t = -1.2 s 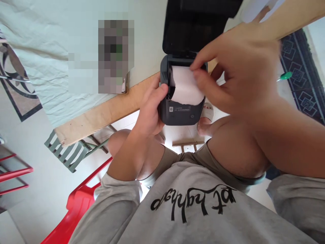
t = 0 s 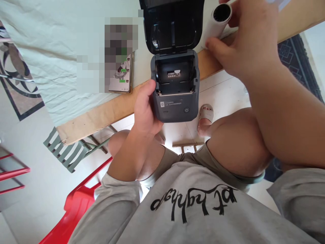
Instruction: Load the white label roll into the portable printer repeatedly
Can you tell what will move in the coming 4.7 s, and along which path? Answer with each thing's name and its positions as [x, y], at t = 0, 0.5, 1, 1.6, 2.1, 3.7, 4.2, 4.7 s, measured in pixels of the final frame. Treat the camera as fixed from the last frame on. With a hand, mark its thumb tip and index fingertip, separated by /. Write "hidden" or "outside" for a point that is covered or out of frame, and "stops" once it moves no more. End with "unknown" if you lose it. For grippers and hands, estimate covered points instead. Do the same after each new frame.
black portable label printer: [175, 86] [177, 87] [181, 89] [182, 89] [187, 85] [193, 63] [197, 62] [200, 59]
white label roll: [217, 24] [224, 14] stops
white label roll: hidden [268, 2] [201, 58] [182, 88] [186, 101] [191, 86] [194, 87] [196, 85]
left hand: [147, 74]/[167, 76] [159, 71]/[176, 67] [169, 81]/[173, 82] [179, 84]/[171, 78] [186, 101]/[173, 80] [120, 81]/[101, 58] unknown
right hand: [210, 52]/[216, 6] [240, 15]/outside [188, 77]/[182, 58] [170, 99]/[187, 95] unknown

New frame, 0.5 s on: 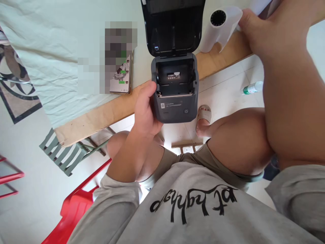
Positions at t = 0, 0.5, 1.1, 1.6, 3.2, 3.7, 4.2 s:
black portable label printer: [175, 87] [180, 89] [180, 89] [185, 85] [191, 64] [195, 63] [198, 59]
white label roll: [260, 7] [198, 59] [181, 88] [185, 100] [189, 86] [192, 87] [194, 85]
left hand: [158, 71]/[174, 68] [168, 81]/[171, 82] [178, 84]/[170, 79] [185, 101]/[171, 80] [119, 82]/[100, 59] unknown
right hand: [234, 19]/outside [187, 77]/[180, 59] [169, 99]/[185, 95] unknown

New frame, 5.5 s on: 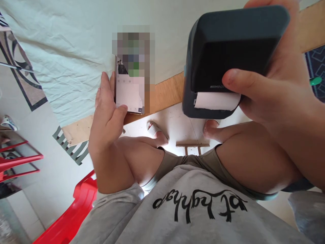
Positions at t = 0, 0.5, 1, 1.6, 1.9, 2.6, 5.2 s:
right hand: [217, 79]/[237, 15] [213, 83]/[235, 16] [215, 83]/[233, 27] [218, 84]/[228, 31] [213, 84]/[229, 24] [214, 85]/[232, 21] [210, 93]/[223, 20]

